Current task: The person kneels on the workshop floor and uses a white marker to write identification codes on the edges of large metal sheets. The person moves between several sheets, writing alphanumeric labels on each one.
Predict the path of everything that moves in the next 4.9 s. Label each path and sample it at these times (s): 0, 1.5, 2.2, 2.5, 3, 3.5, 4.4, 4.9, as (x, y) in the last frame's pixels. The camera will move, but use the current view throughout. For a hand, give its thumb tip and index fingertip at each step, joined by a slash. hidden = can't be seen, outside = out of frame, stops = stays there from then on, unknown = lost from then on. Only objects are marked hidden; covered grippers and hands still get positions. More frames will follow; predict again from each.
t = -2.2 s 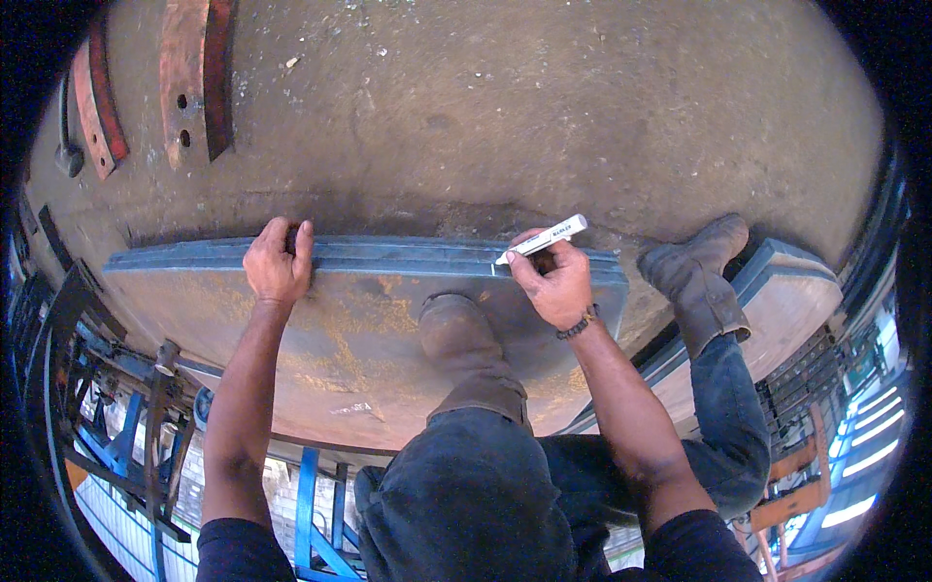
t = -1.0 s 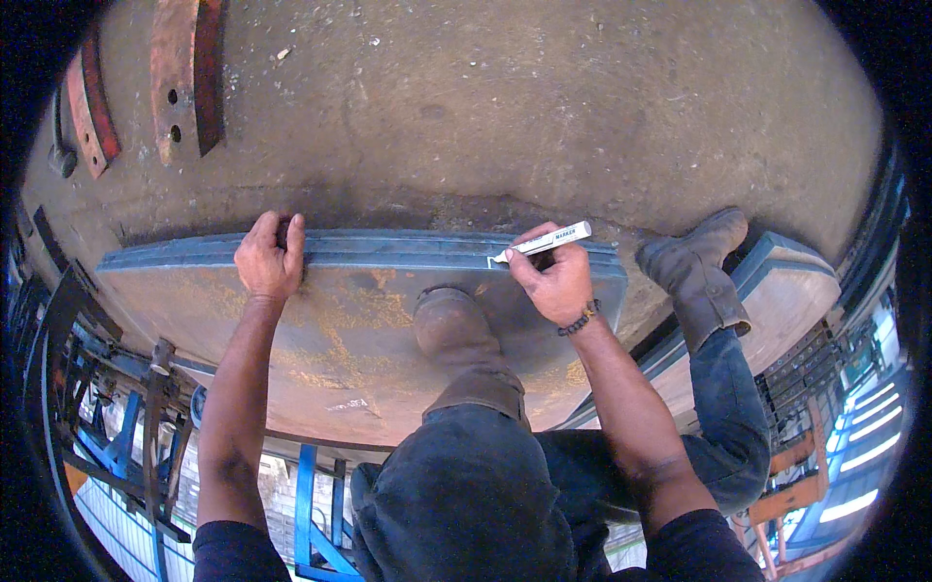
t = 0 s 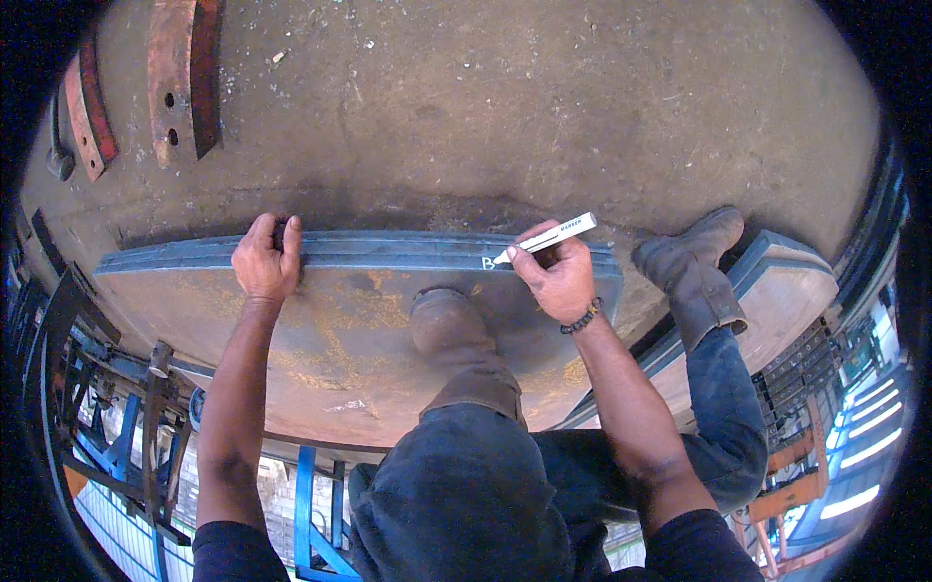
right hand: (508, 252)/(516, 248) (514, 254)/(523, 247) (513, 253)/(522, 246) (519, 255)/(528, 252) (518, 251)/(527, 247) (517, 254)/(526, 248) (526, 255)/(535, 250) (527, 253)/(536, 248)

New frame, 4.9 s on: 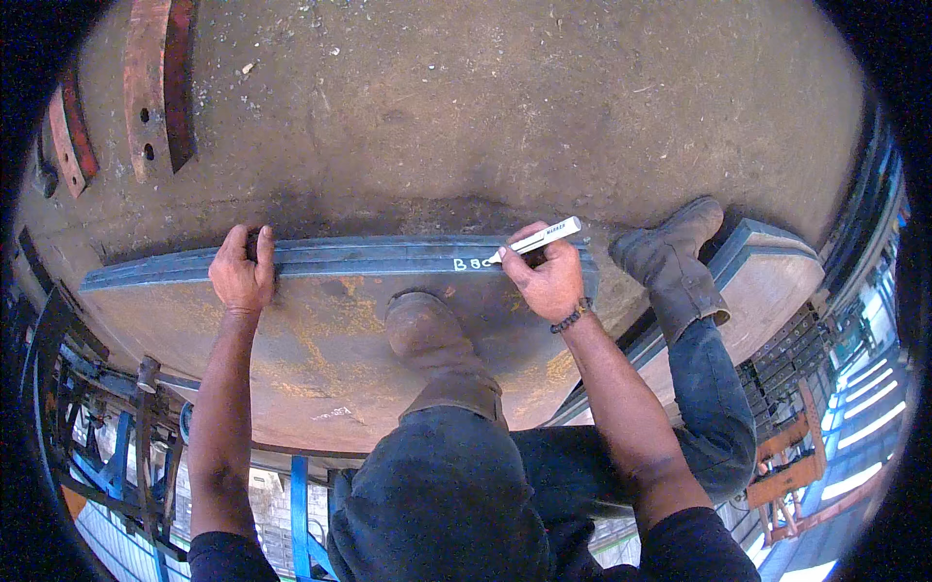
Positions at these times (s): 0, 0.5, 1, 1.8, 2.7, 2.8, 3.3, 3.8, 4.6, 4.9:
white paint marker: (536, 242) (545, 241) (564, 230) (597, 193) (578, 220) (611, 205) (599, 196) (601, 193) (593, 206) (572, 230)
right hand: (502, 252)/(511, 247) (512, 254)/(521, 250) (532, 237)/(538, 232) (573, 189)/(577, 194) (551, 218)/(554, 223) (583, 208)/(588, 206) (572, 194)/(579, 197) (576, 189)/(580, 193) (567, 209)/(571, 203) (539, 236)/(548, 226)

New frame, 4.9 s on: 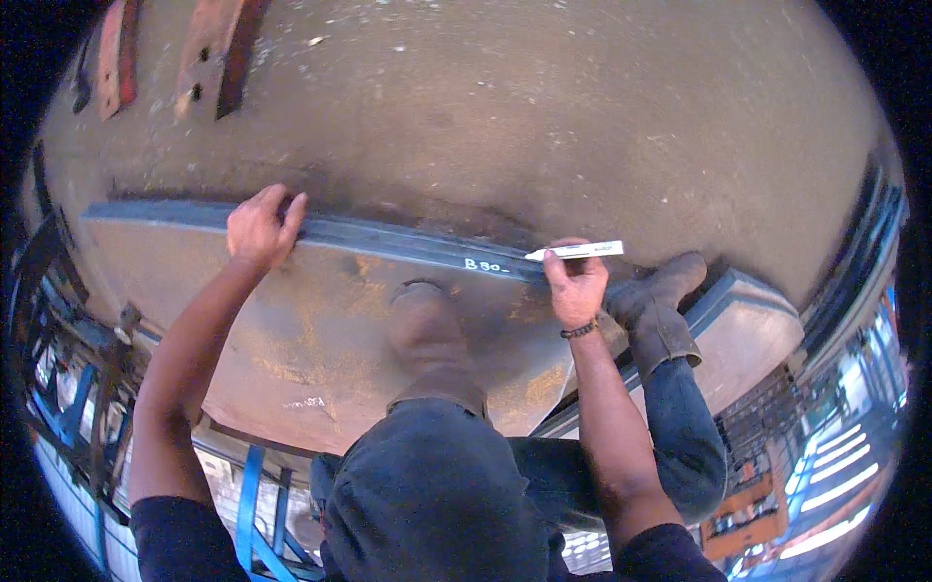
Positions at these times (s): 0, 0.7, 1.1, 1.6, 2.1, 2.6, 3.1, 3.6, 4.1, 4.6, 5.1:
white paint marker: (575, 252) (565, 267) (562, 266) (562, 266) (568, 263) (580, 263) (566, 267) (567, 267) (588, 267) (569, 267) (603, 250)
left hand: (300, 198)/(282, 203) (294, 199)/(278, 208) (294, 198)/(276, 209) (295, 198)/(279, 205) (295, 199)/(282, 206) (292, 199)/(276, 208) (294, 198)/(277, 207) (294, 198)/(278, 206) (296, 198)/(278, 208) (291, 199)/(276, 204) (324, 192)/(303, 198)
right hand: (545, 253)/(554, 245) (533, 271)/(537, 264) (531, 271)/(534, 265) (529, 272)/(534, 265) (537, 269)/(541, 263) (548, 266)/(552, 260) (534, 273)/(538, 265) (535, 272)/(540, 265) (559, 265)/(562, 260) (540, 270)/(544, 264) (580, 250)/(583, 244)

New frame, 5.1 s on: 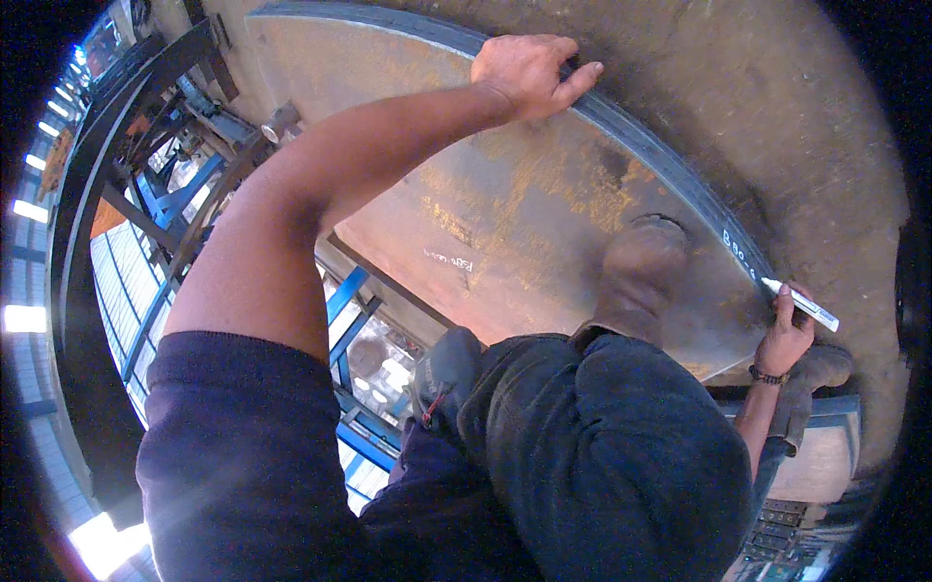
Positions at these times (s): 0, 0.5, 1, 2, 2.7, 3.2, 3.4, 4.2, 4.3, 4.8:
white paint marker: (802, 303) (783, 300) (778, 297) (775, 297) (776, 299) (778, 303) stops
left hand: (599, 72)/(564, 64) (567, 65)/(539, 62) (558, 61)/(530, 62) (561, 61)/(532, 62) (560, 61)/(533, 61) (564, 62)/(532, 62) (562, 62)/(530, 62) (557, 60)/(528, 59) (560, 61)/(529, 60) (557, 60)/(536, 60)
right hand: (788, 286)/(790, 282) (761, 284)/(768, 281) (757, 281)/(762, 278) (753, 281)/(758, 279) (755, 281)/(759, 280) (756, 285)/(761, 284) stops

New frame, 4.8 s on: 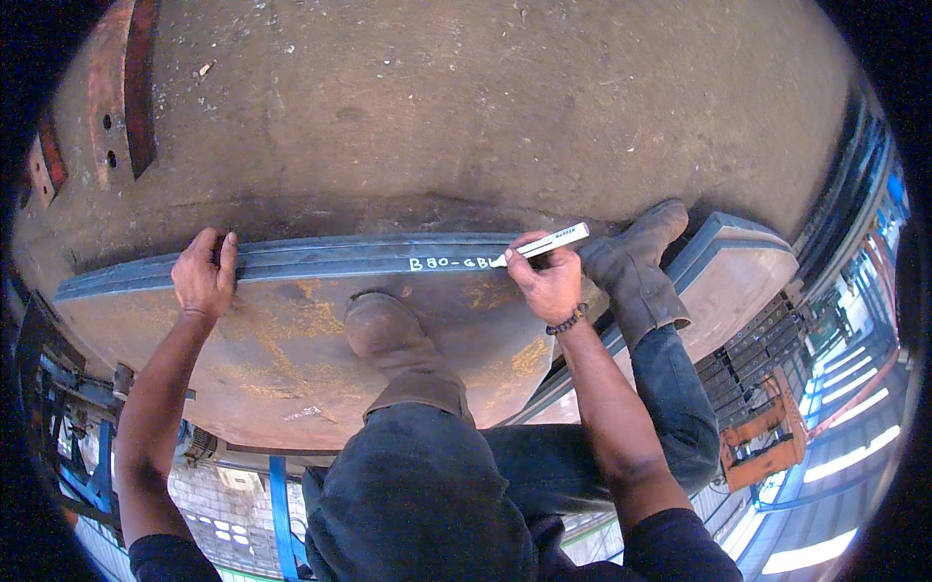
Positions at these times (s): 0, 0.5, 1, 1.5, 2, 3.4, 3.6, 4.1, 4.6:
white paint marker: (542, 246) (541, 245) (560, 239) (549, 243) (550, 244) (591, 220) (592, 220) (608, 226) (557, 239)
left hand: (228, 235)/(219, 243) (227, 234)/(217, 241) (228, 235)/(214, 250) (230, 234)/(219, 247) (230, 234)/(216, 245) (254, 220)/(241, 221) (254, 221)/(241, 222) (260, 221)/(248, 219) (230, 233)/(219, 244)
right hand: (509, 252)/(512, 247) (509, 251)/(513, 244) (528, 242)/(530, 239) (517, 252)/(521, 246) (517, 251)/(521, 245) (564, 219)/(566, 208) (565, 219)/(566, 209) (578, 226)/(582, 217) (525, 248)/(529, 237)

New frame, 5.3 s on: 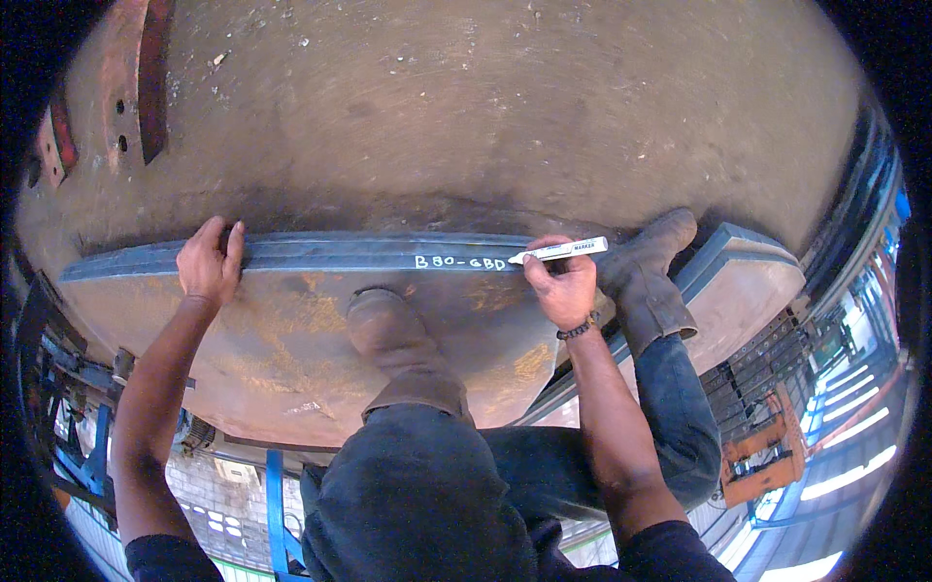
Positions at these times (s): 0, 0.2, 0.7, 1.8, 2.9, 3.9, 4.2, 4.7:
white paint marker: (559, 252) (557, 250) (562, 249) (532, 216) (487, 203) (468, 221) stops
right hand: (526, 258)/(530, 248) (526, 259)/(530, 249) (531, 258)/(534, 248) (497, 223)/(501, 210) (457, 218)/(459, 208) (440, 241)/(446, 234) stops

